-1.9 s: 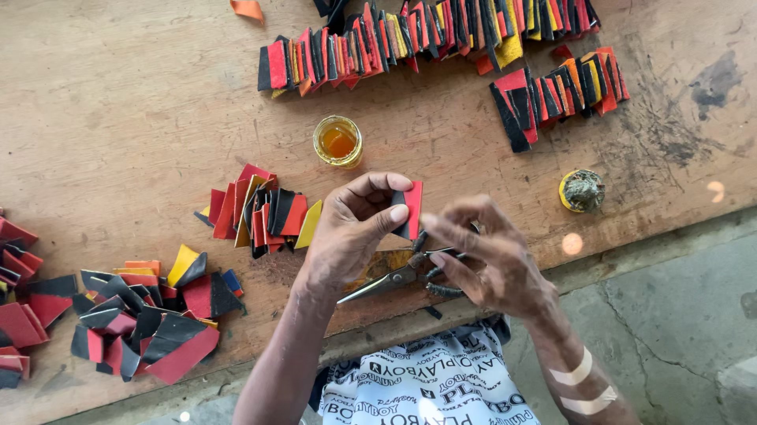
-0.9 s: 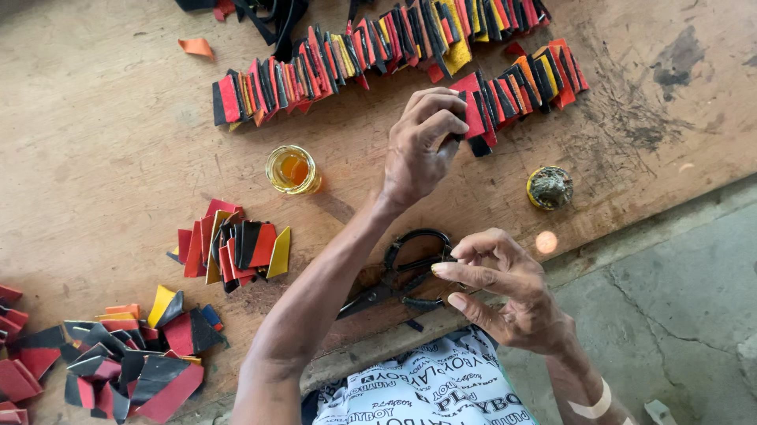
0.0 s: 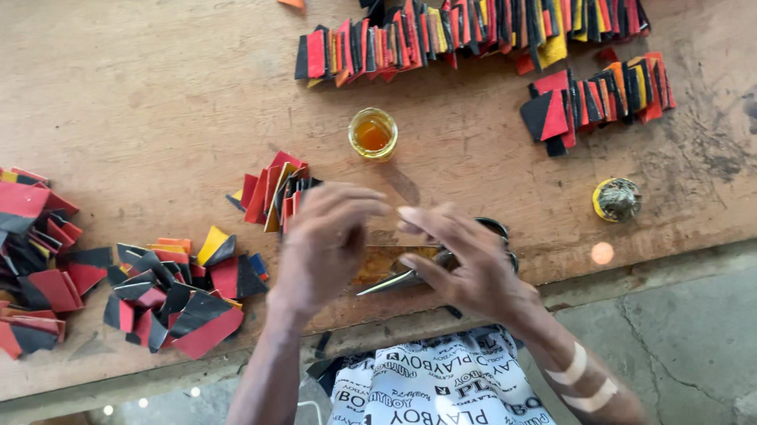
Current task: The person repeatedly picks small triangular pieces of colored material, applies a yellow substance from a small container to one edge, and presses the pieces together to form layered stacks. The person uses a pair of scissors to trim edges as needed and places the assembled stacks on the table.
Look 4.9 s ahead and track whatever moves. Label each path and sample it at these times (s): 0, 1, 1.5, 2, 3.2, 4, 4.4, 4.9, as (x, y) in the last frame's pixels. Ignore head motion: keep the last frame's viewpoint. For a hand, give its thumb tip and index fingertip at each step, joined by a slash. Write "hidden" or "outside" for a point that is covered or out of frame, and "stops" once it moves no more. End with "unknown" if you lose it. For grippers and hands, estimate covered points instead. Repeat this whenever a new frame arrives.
pointed yellow piece: hidden hidden (405, 220) hidden (387, 209) (411, 214) (420, 219) (484, 169)
orange and black piece: (315, 212) (326, 231) (389, 205) hidden (369, 208) stops
left hand: (360, 227)/(383, 208) (321, 237)/(310, 195) (323, 250)/(309, 198) (427, 225)/(429, 192) (383, 220)/(382, 207) (399, 229)/(405, 196) (406, 230)/(414, 197) (471, 173)/(479, 163)
right hand: (403, 260)/(401, 205) (346, 222)/(314, 173) (403, 212)/(412, 142) (359, 171)/(358, 72) (403, 184)/(391, 148) (420, 276)/(424, 189) (428, 274)/(437, 202) (492, 305)/(495, 266)

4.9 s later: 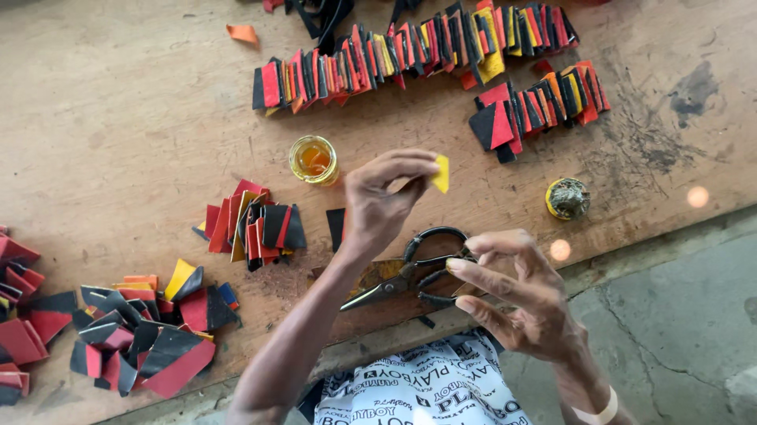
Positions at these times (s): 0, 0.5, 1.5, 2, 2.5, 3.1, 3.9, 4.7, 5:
pointed yellow piece: (441, 174) (503, 119) (490, 122) (490, 122) (490, 122) (490, 122) hidden hidden hidden
orange and black piece: (337, 227) (337, 227) (365, 235) (374, 232) (380, 212) (480, 127) (487, 131) stops
red and black rectangular piece: (277, 226) (277, 226) (277, 226) (277, 226) (277, 226) (277, 226) (277, 226) (304, 238) (305, 237)
left hand: (430, 179)/(435, 168) (500, 136)/(505, 122) (370, 228)/(353, 210) (370, 224)/(371, 205) (375, 205)/(373, 180) (474, 148)/(477, 142) (374, 227)/(393, 202) (279, 267)/(247, 210) (280, 258)/(265, 227)
right hand: (459, 300)/(457, 261) (473, 302)/(472, 257) (414, 289)/(410, 222) (398, 288)/(387, 240) (410, 295)/(384, 275) (470, 270)/(466, 240) (410, 245)/(418, 210) (297, 239)/(285, 196) (304, 233)/(291, 200)

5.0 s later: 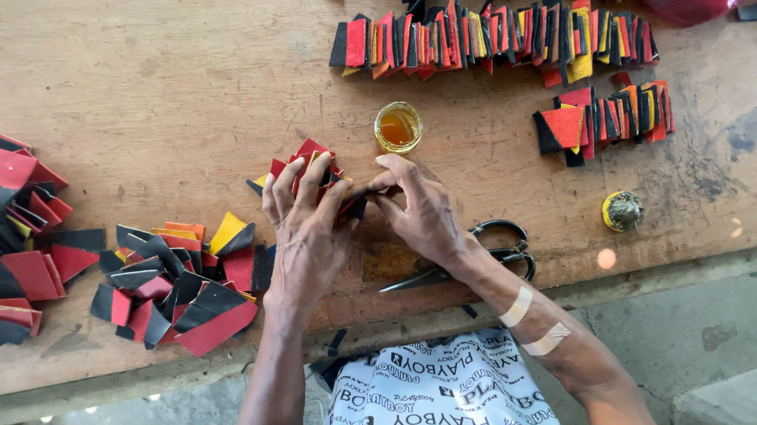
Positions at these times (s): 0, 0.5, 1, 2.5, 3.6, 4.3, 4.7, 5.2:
narrow black triangular piece: (439, 197) (439, 197) (439, 197) (439, 197) (502, 207) (500, 212) (540, 189) (549, 193)
red and black rectangular piece: (357, 203) (429, 211) stops
left hand: (352, 218)/(349, 182) (363, 221)/(352, 194) (406, 224)/(419, 211) (454, 226)/(436, 211) (445, 195)/(466, 193) (464, 189)/(489, 186) (478, 200)/(472, 186) (471, 203)/(480, 184)
right hand: (376, 197)/(382, 158) (458, 182)/(463, 133) (417, 169)/(400, 130) (530, 216)/(565, 171) (522, 214)/(551, 170) (542, 218)/(586, 169) (545, 252)/(601, 182) (500, 263)/(531, 178)

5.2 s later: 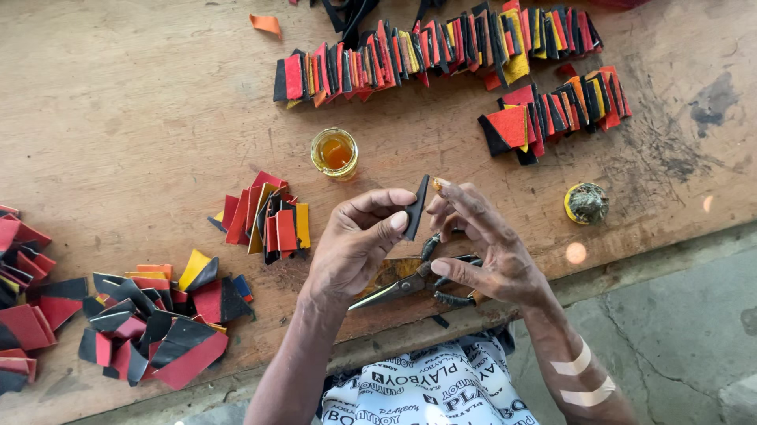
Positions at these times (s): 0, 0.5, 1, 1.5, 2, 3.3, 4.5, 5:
narrow black triangular piece: (416, 209) (416, 207) (420, 205) (417, 194) (458, 199) (506, 127) stops
red and black rectangular piece: (376, 225) (376, 225) (376, 225) (376, 225) (376, 225) (365, 240) (360, 236) (374, 234)
left hand: (398, 220)/(407, 200) (399, 217)/(406, 196) (402, 214)/(409, 194) (401, 206)/(407, 184) (451, 209)/(454, 194) (368, 222)/(373, 209) (382, 232)/(379, 212) (386, 228)/(392, 201)
right hand: (435, 274)/(444, 190) (430, 266)/(427, 223) (435, 253)/(448, 207) (437, 261)/(412, 246) (554, 172)/(602, 126) (397, 206)/(368, 164) (414, 264)/(413, 195) (414, 282)/(410, 199)

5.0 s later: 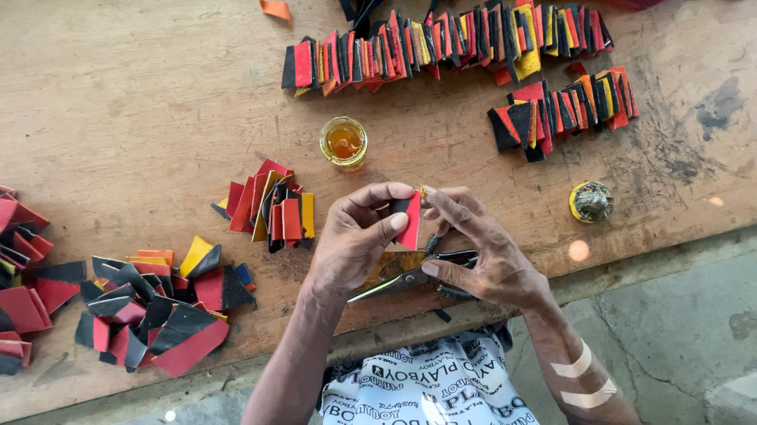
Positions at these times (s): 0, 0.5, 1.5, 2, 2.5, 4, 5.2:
red and black rectangular piece: (406, 220) (402, 203) (454, 208) (521, 125) (523, 121) (506, 124) (506, 124)
yellow rectangular strip: (307, 215) (307, 215) (307, 215) (307, 215) (307, 215) (325, 212) (397, 214)
left hand: (401, 217)/(406, 190) (398, 212)/(400, 177) (458, 220)/(455, 203) (502, 147)/(516, 136) (489, 144)/(522, 134) (321, 232)/(314, 198) (395, 215)/(396, 196)
right hand: (426, 273)/(427, 189) (423, 279)/(423, 219) (601, 153)/(664, 105) (643, 201)/(732, 159) (614, 195)/(684, 147) (357, 233)/(346, 181) (375, 159)/(352, 143)

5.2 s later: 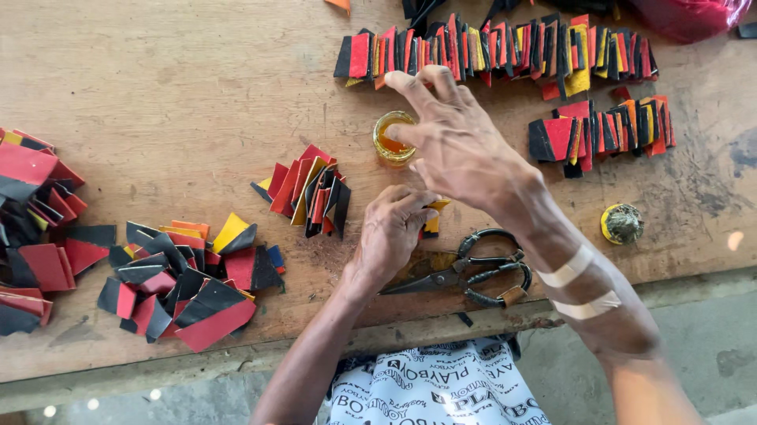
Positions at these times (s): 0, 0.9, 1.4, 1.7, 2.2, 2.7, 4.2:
yellow rectangular strip: (434, 213) (434, 206) (459, 212) (468, 211) (466, 199) (499, 183) (585, 140)
orange-red and black piece: (429, 229) (429, 229) (429, 229) (429, 229) (429, 229) (429, 229) (486, 217)
left hand: (433, 213)/(437, 194) (428, 204)/(431, 186) (442, 217)/(446, 193) (450, 216)/(456, 192) (448, 205)/(452, 179) (482, 192)/(482, 178) (455, 225)/(442, 202)
right hand: (424, 155)/(404, 137) (460, 157)/(446, 140) (465, 276)/(487, 189) (463, 274)/(484, 183) (467, 284)/(480, 231) (513, 317)/(514, 285) (500, 267)/(526, 205)

